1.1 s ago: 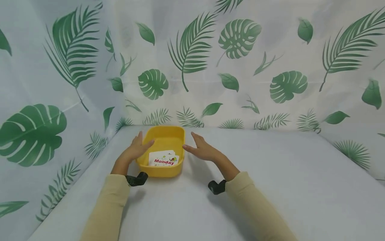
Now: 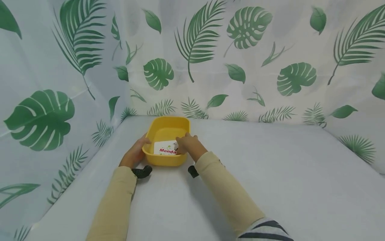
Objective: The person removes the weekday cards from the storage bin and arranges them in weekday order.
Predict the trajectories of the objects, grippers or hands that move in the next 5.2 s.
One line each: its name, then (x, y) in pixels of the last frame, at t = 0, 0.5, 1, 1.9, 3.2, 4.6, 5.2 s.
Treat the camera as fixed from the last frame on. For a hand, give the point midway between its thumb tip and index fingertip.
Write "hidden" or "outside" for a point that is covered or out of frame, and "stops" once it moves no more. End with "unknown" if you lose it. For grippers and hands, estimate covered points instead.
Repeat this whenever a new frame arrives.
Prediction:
white Monday card: (166, 150) (166, 149) (166, 147) (176, 132) (213, 133) (214, 145) (214, 146)
right hand: (183, 145) (183, 146) (180, 144) (194, 124) (231, 122) (228, 135) (229, 138)

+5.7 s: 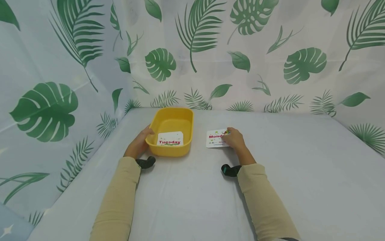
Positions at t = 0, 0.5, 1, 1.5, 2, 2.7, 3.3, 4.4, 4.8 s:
right hand: (232, 132) (230, 133) (230, 133) (229, 131) (227, 130) (206, 124) (185, 142) (186, 138) (181, 133)

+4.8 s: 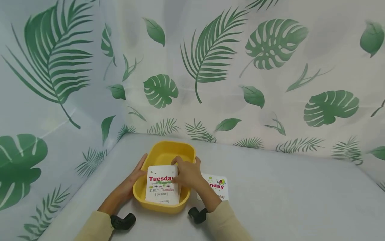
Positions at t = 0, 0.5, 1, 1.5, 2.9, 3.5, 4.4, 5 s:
white Tuesday card: (162, 184) (164, 168) (167, 163) (201, 163) (251, 191) (251, 193) (253, 197) (253, 197)
right hand: (178, 173) (180, 158) (185, 154) (219, 155) (264, 179) (264, 182) (266, 188) (266, 187)

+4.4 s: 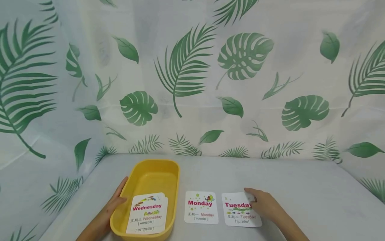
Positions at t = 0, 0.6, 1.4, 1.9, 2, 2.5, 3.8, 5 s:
white Wednesday card: (147, 210) (147, 210) (147, 210) (147, 210) (147, 210) (147, 210) (144, 200) (151, 178)
right hand: (253, 198) (253, 197) (238, 183) (166, 175) (160, 177) (159, 197) (152, 193) (163, 173)

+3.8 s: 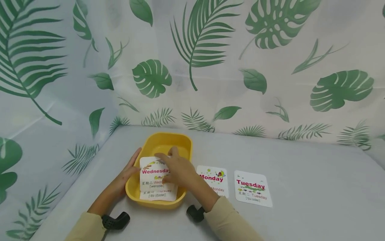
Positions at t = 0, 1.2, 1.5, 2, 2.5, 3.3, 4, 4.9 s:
white Wednesday card: (156, 174) (164, 154) (181, 154) (225, 157) (268, 170) (299, 189) (300, 190) (299, 193)
right hand: (165, 168) (176, 149) (198, 147) (243, 150) (286, 162) (313, 178) (316, 179) (321, 186)

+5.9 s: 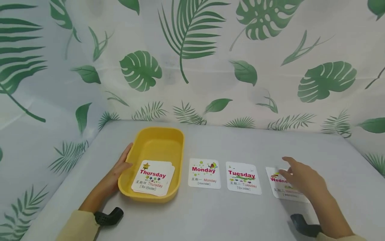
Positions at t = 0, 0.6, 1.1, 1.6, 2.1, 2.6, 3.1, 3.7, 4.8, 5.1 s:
white Thursday card: (153, 177) (153, 177) (153, 177) (153, 176) (154, 171) (151, 167) (152, 162) (160, 148) (212, 212) (210, 218)
right hand: (285, 166) (190, 149) (169, 171) (170, 169) (169, 166) (164, 159) (163, 154) (177, 144) (224, 202) (221, 207)

